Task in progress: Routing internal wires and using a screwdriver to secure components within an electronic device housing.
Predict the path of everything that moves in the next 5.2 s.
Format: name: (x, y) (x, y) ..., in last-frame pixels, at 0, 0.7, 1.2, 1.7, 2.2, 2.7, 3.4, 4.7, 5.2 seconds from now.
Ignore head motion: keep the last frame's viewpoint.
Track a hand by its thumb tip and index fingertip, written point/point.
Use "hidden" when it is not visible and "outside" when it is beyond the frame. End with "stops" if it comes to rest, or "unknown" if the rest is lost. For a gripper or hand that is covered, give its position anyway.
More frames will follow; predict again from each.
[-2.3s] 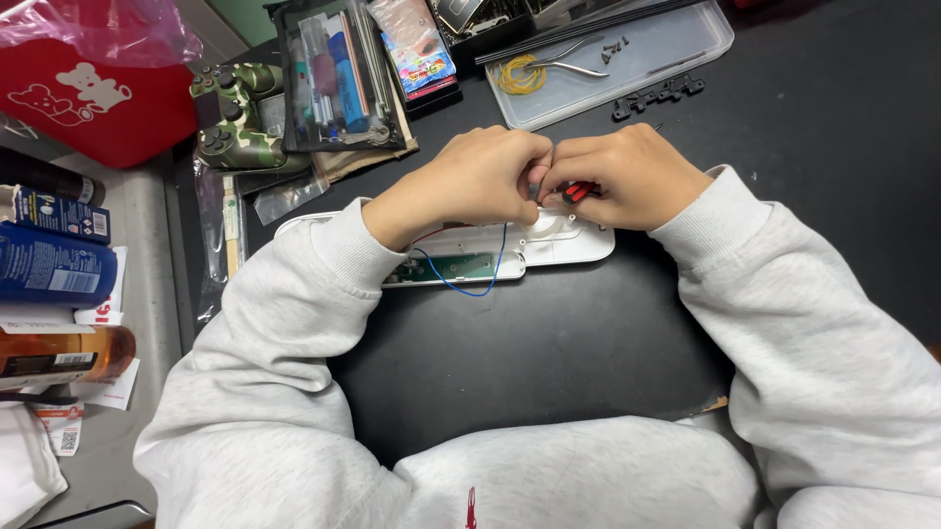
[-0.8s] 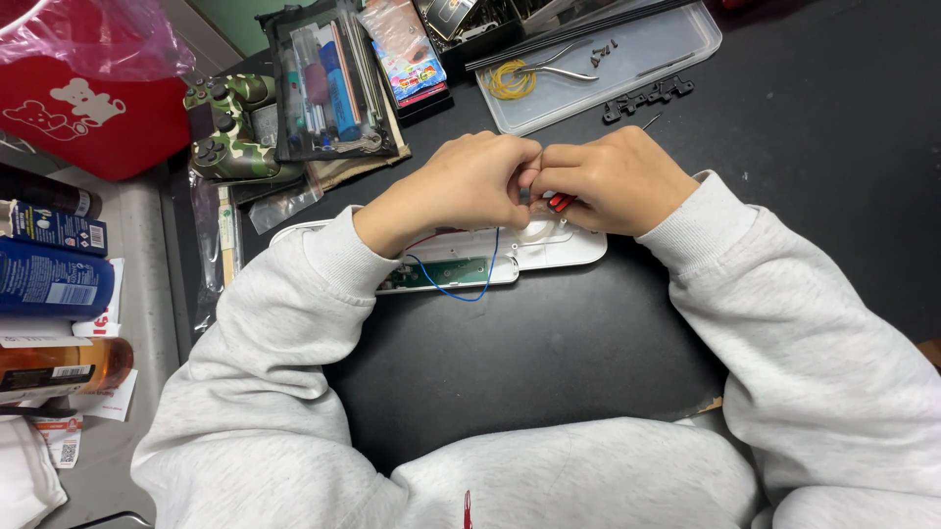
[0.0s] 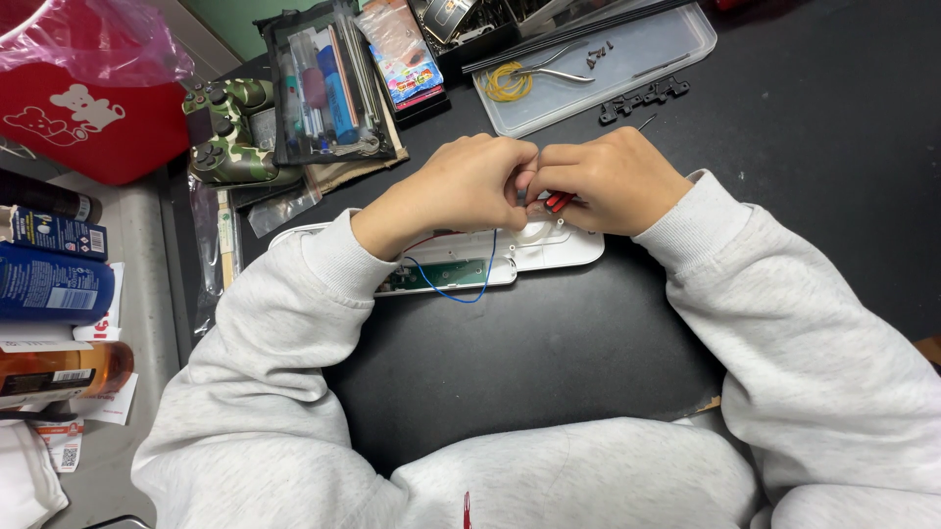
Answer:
red-handled screwdriver: (559, 200) (556, 199) (558, 201) (553, 206) (549, 207) (547, 204) (604, 137) (576, 149) (573, 153)
right hand: (542, 200)/(543, 195) (544, 197)/(545, 193) (538, 201)/(540, 198) (541, 198)/(540, 195) (543, 198)/(542, 197) (538, 199)/(536, 192) (596, 144)/(561, 134) (578, 159)/(573, 111) (565, 172)/(567, 111)

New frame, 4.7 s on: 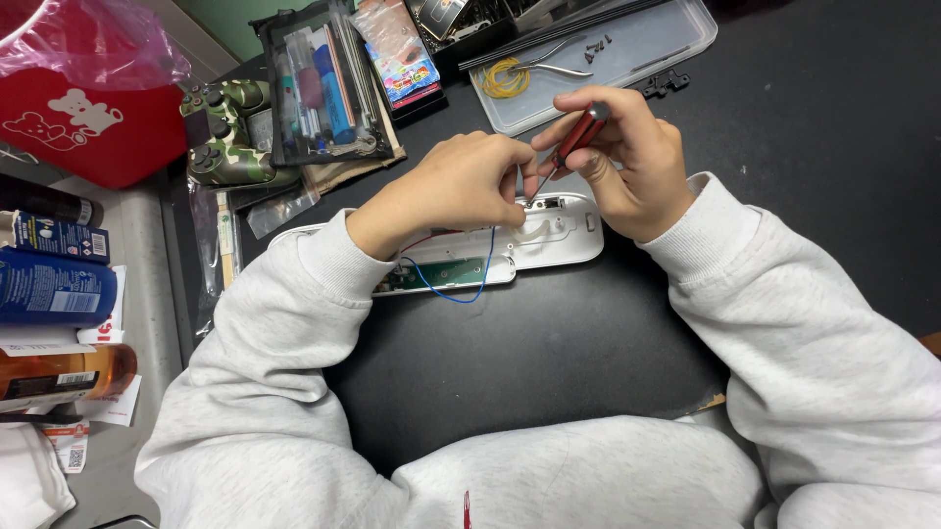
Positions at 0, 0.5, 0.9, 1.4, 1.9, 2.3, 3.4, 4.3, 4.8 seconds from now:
red-handled screwdriver: (572, 145) (568, 149) (558, 157) (552, 158) (555, 158) (550, 152) (558, 158) (553, 148) (561, 153)
right hand: (574, 156)/(568, 107) (561, 169)/(562, 107) (538, 175)/(550, 109) (541, 172)/(541, 116) (533, 177)/(555, 115) (537, 168)/(556, 104) (551, 173)/(563, 118) (549, 164)/(563, 104) (536, 169)/(566, 109)

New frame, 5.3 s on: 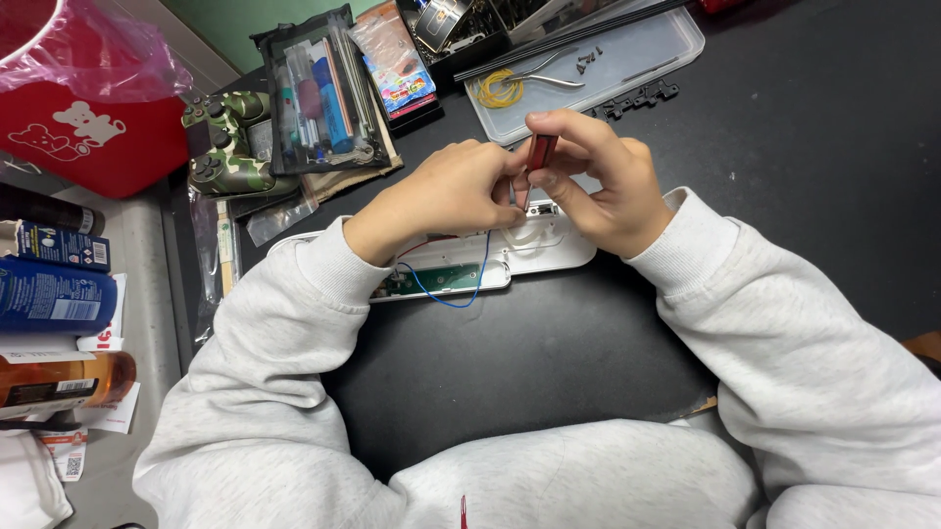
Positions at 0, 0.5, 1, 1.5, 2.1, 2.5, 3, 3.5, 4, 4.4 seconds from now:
red-handled screwdriver: (538, 157) (545, 168) (549, 166) (571, 139) (573, 137) (574, 136) (573, 137) (572, 137) (575, 134) (579, 132)
left hand: (516, 217)/(521, 209) (515, 216)/(518, 209) (514, 218)/(517, 211) (487, 249)/(498, 204) (486, 245)/(496, 209) (483, 244)/(499, 207) (439, 323)/(501, 217) (442, 270)/(493, 215) (453, 252)/(473, 211) (453, 244)/(458, 217)
right hand: (527, 171)/(528, 119) (523, 179)/(541, 132) (528, 181)/(556, 128) (550, 155)/(588, 95) (553, 154)/(589, 95) (552, 155)/(590, 93) (552, 156)/(585, 97) (551, 157)/(584, 98) (553, 156)/(587, 97) (558, 150)/(594, 91)

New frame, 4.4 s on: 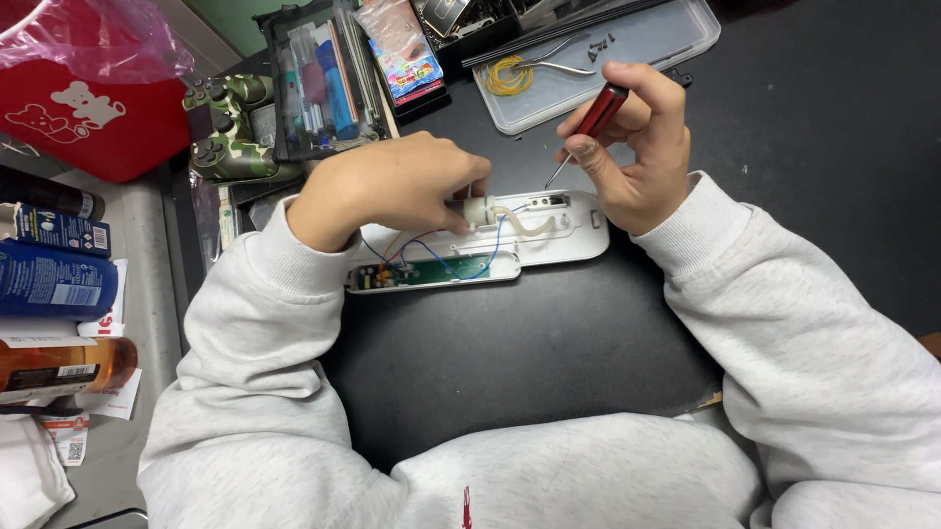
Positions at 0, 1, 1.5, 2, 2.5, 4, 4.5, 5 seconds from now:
red-handled screwdriver: (594, 121) (579, 165) (573, 183) (571, 183) (594, 166) (522, 134) (493, 148) (501, 150)
white device housing with circuit board and wires: (450, 242) (511, 234) (502, 235) (500, 234) (521, 229) (535, 223) stops
left hand: (461, 234)/(465, 208) (481, 210)/(469, 198) (400, 236)/(411, 230) (391, 231)/(405, 230) (405, 216)/(424, 233) (437, 207)/(452, 219) (456, 192)/(455, 201) (461, 196)/(460, 173)
right hand: (572, 140)/(611, 78) (561, 131)/(559, 122) (533, 186)/(541, 181) (534, 188)/(539, 180) (557, 198)/(560, 180) (523, 128)/(524, 135) (481, 169)/(474, 166) (483, 191)/(475, 191)

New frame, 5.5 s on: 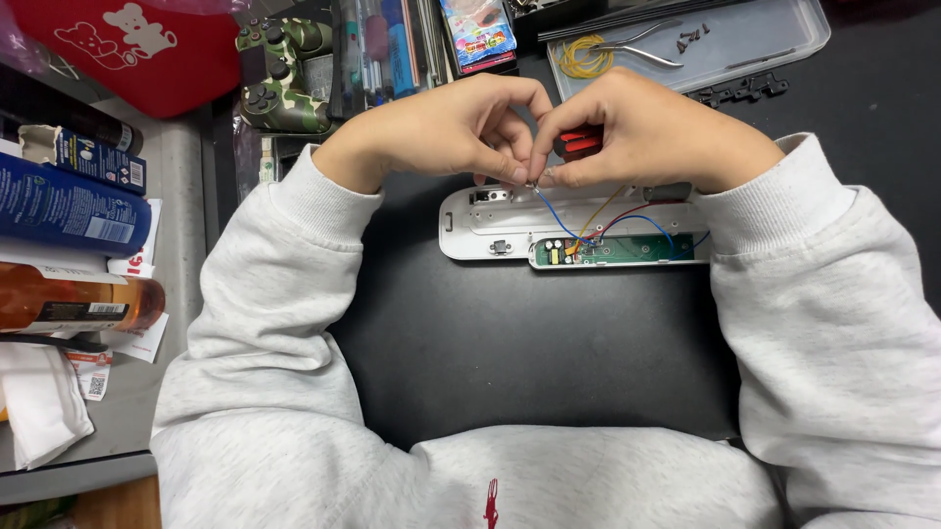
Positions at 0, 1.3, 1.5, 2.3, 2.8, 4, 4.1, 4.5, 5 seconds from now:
red-handled screwdriver: (581, 143) (564, 148) (558, 154) (531, 173) (519, 170) (545, 194) (542, 176) (525, 147) (516, 127)
left hand: (529, 180)/(544, 147) (526, 190)/(539, 147) (520, 194)/(535, 147) (492, 189)/(491, 172) (495, 192)/(496, 177) (497, 193)/(499, 182) (493, 195)/(498, 189) (505, 200)/(508, 184) (503, 201)/(515, 191)
right hand: (546, 185)/(537, 184) (539, 181)/(534, 180) (535, 185)/(526, 187) (514, 194)/(516, 196) (507, 191)/(509, 193) (547, 199)/(543, 219) (549, 197)/(506, 192) (492, 177)/(487, 146) (491, 149)/(497, 129)

